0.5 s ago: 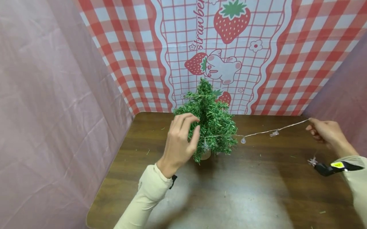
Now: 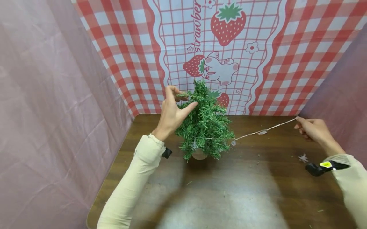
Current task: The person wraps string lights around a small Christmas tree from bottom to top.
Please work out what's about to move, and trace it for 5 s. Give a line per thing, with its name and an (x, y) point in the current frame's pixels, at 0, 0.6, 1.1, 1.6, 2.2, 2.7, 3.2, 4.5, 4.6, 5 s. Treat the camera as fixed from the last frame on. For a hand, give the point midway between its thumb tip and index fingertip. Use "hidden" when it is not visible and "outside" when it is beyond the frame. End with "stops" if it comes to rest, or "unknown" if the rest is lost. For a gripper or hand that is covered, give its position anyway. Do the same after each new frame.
small green Christmas tree: (203, 124) (208, 123) (215, 136) (222, 154) stops
string lights with ornaments: (255, 134) (258, 140) (267, 141) (287, 137) (282, 133) (266, 129) (239, 107) (208, 98) (205, 99) (201, 94)
left hand: (192, 97) (204, 105) (209, 116) (214, 133) (194, 114) (202, 88) (211, 87) (201, 97) (199, 99) (194, 91)
right hand: (297, 123) (293, 125) (304, 120) (337, 101) (321, 103) (287, 94) (247, 83) (229, 96) (234, 96) (238, 96)

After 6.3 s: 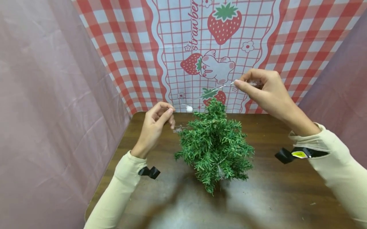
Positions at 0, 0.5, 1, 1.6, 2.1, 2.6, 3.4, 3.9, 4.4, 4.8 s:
string lights with ornaments: (192, 105) (184, 114) (188, 134) (215, 144) (230, 153) (254, 153) (261, 142) (261, 146) (262, 136) (255, 119)
left hand: (177, 110) (170, 118) (170, 139) (188, 144) (192, 150) (184, 146) (190, 105) (196, 105) (201, 101) (201, 91)
right hand: (240, 86) (232, 94) (236, 130) (284, 141) (308, 151) (332, 147) (308, 116) (307, 123) (293, 113) (271, 93)

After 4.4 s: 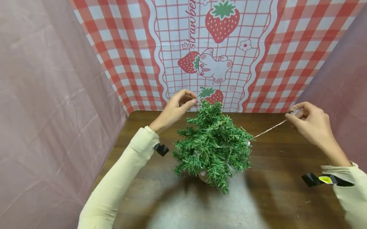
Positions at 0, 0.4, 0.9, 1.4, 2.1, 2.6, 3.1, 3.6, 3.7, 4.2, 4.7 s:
small green Christmas tree: (212, 146) (212, 146) (212, 146) (212, 146) (212, 146) (212, 146) (212, 146) (208, 146) (208, 146) (204, 148) (204, 148)
string lights with ornaments: (259, 135) (253, 117) (232, 100) (211, 86) (203, 86) (194, 90) (178, 98) (184, 104) (185, 104) (196, 122) (199, 125)
left hand: (199, 99) (199, 90) (212, 87) (211, 84) (208, 92) (202, 94) (189, 100) (194, 105) (193, 105) (199, 119) (198, 122)
right hand: (290, 112) (268, 92) (233, 79) (206, 82) (207, 82) (211, 91) (208, 104) (209, 106) (208, 106) (200, 126) (202, 130)

